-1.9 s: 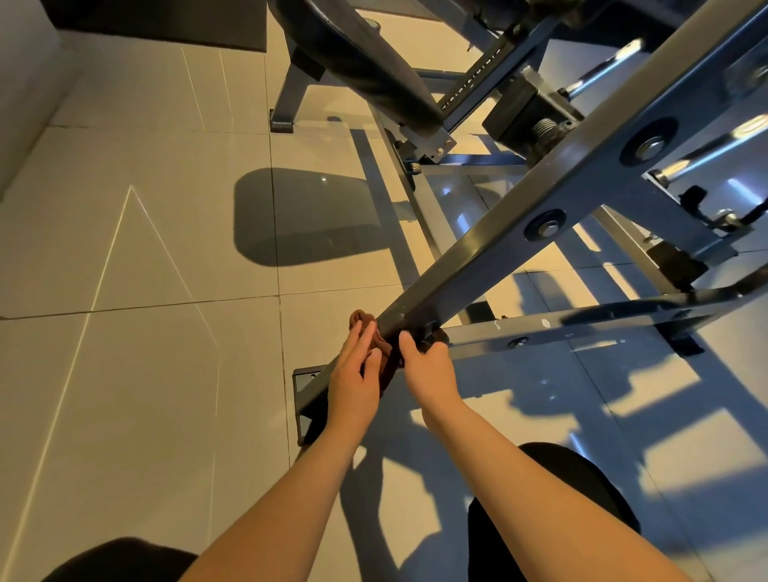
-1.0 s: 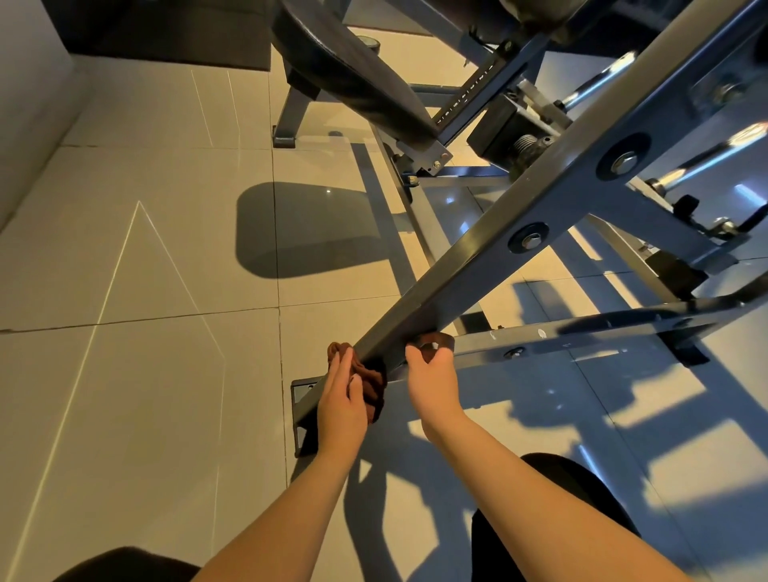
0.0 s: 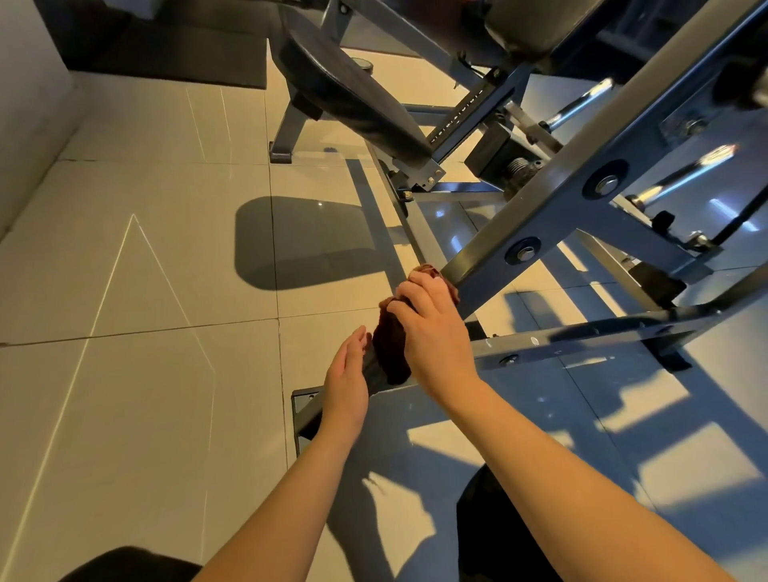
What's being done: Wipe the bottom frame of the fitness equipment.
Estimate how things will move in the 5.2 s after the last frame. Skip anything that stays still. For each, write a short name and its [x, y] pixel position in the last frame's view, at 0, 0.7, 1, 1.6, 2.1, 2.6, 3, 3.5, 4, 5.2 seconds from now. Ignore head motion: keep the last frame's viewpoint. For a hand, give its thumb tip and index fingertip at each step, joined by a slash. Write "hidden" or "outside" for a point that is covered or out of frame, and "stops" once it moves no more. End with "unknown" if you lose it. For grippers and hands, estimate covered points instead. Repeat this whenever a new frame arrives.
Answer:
reddish-brown cleaning cloth: [401, 324] [358, 350] [329, 382] [332, 384] [334, 386] [337, 383] [326, 407] [312, 399] [309, 404] [389, 349]
left hand: [358, 335]/[367, 324] [320, 402]/[326, 391] [316, 401]/[329, 396] [309, 406]/[318, 397] [312, 399]/[320, 386] [316, 405]/[325, 392] [305, 408]/[312, 396] [315, 401]/[310, 380] [316, 414]/[318, 390] [400, 352]/[388, 337]
right hand: [395, 325]/[391, 302] [349, 357]/[354, 346] [325, 401]/[328, 398] [334, 399]/[335, 393] [340, 395]/[340, 384] [344, 385]/[342, 372] [324, 428]/[307, 416] [384, 398]/[374, 385] [375, 403]/[371, 387] [456, 331]/[458, 331]

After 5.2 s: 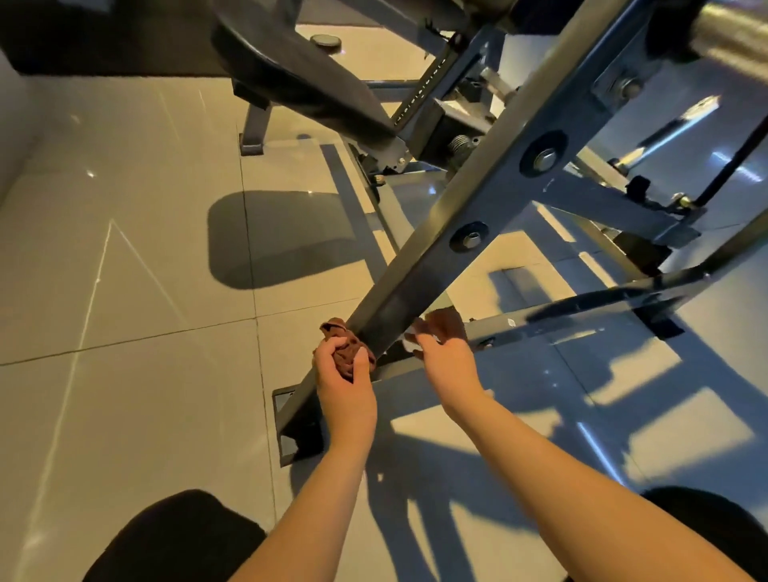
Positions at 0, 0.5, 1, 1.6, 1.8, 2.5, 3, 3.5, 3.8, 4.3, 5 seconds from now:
reddish-brown cleaning cloth: [348, 349] [377, 346] [398, 368] [396, 344] [373, 369] [374, 388] [372, 421] [376, 369] [353, 396] [340, 405] [340, 405]
left hand: [360, 351]/[346, 336] [395, 347]/[379, 332] [396, 374]/[380, 354] [394, 346]/[392, 332] [368, 367]/[360, 357] [374, 380]/[356, 371] [379, 422]/[356, 407] [383, 376]/[377, 357] [353, 402]/[345, 381] [339, 398]/[333, 386] [339, 400]/[327, 393]
right hand: [417, 324]/[420, 324] [398, 350]/[401, 335] [414, 354]/[405, 355] [417, 332]/[396, 325] [413, 338]/[399, 320] [397, 384]/[386, 373] [380, 398]/[365, 404] [401, 351]/[396, 349] [383, 368]/[378, 346] [381, 383]/[374, 353] [387, 387]/[379, 360]

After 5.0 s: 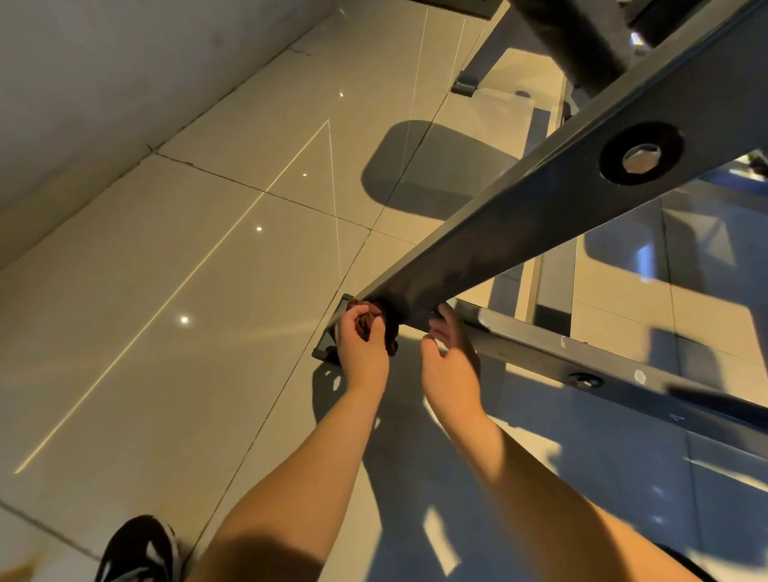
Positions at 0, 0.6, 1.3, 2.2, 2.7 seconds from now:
reddish-brown cleaning cloth: [377, 324] [413, 342] [407, 329] [471, 328] [428, 299]
left hand: [379, 319]/[372, 304] [417, 337]/[421, 334] [410, 337]/[412, 318] [455, 317]/[454, 304] [397, 314]/[401, 296]
right hand: [430, 335]/[440, 305] [434, 330]/[435, 308] [455, 327]/[457, 306] [463, 336]/[477, 308] [436, 298]/[441, 286]

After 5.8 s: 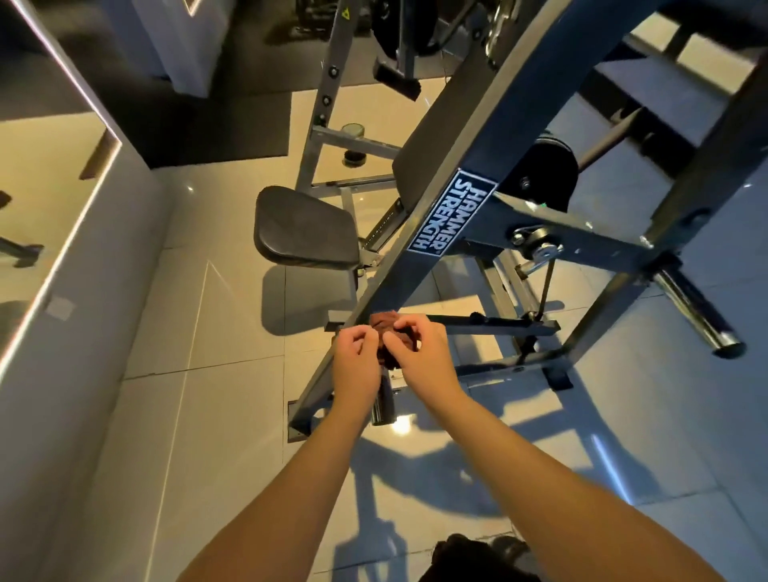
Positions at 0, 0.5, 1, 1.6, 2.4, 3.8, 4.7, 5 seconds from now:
reddish-brown cleaning cloth: [390, 335] [465, 277] [525, 243] [569, 213] [545, 209] [573, 204] [544, 189] [591, 209]
left hand: [371, 331]/[374, 328] [432, 273]/[438, 253] [513, 218]/[521, 211] [521, 220]/[505, 207] [525, 226]/[507, 239] [538, 242]/[519, 247] [519, 240]/[516, 236] [544, 240]/[528, 220]

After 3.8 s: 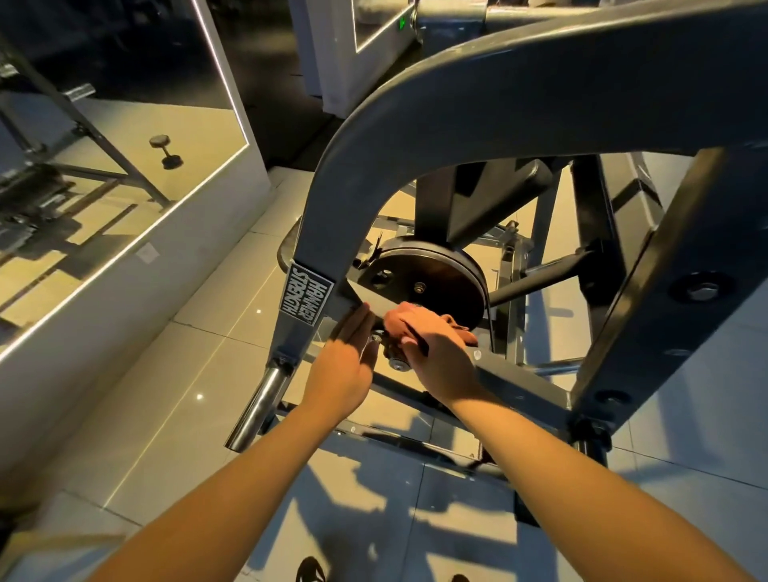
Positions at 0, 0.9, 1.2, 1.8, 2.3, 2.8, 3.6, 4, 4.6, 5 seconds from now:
reddish-brown cleaning cloth: [424, 329] [390, 304] [456, 340] [443, 334] [434, 335] [489, 365] [498, 372] [511, 374] [490, 341] [527, 374]
left hand: [368, 352]/[359, 349] [344, 343]/[350, 337] [373, 353]/[378, 327] [364, 350]/[361, 340] [400, 352]/[401, 326] [445, 366]/[452, 341] [449, 361]/[455, 345] [452, 356]/[454, 342] [433, 355]/[439, 341] [432, 363]/[432, 342]
right hand: [401, 330]/[400, 315] [364, 307]/[356, 285] [430, 328]/[429, 336] [427, 323]/[415, 337] [420, 328]/[408, 318] [468, 358]/[463, 349] [461, 363]/[466, 356] [492, 352]/[475, 359] [494, 340]/[496, 322] [506, 365]/[506, 370]

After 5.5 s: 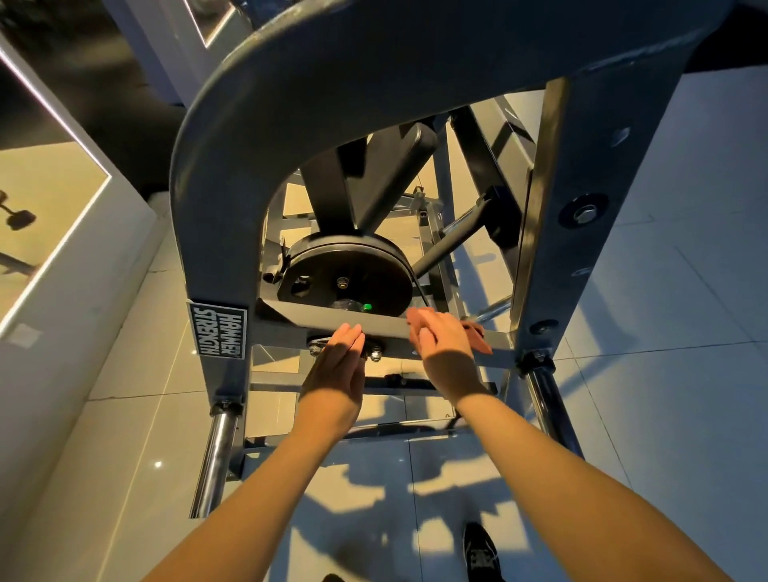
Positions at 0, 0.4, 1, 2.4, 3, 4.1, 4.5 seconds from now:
reddish-brown cleaning cloth: [448, 331] [404, 325] [427, 335] [393, 385] [401, 387] [436, 365] [420, 362]
left hand: [357, 367]/[355, 336] [356, 363]/[354, 340] [383, 358]/[380, 328] [382, 397]/[383, 395] [412, 391]/[399, 377] [429, 366]/[428, 354] [417, 362]/[422, 350]
right hand: [408, 326]/[412, 330] [380, 330]/[367, 322] [403, 339]/[398, 325] [396, 373]/[391, 354] [436, 365]/[433, 357] [473, 353]/[458, 332] [477, 356]/[462, 336]

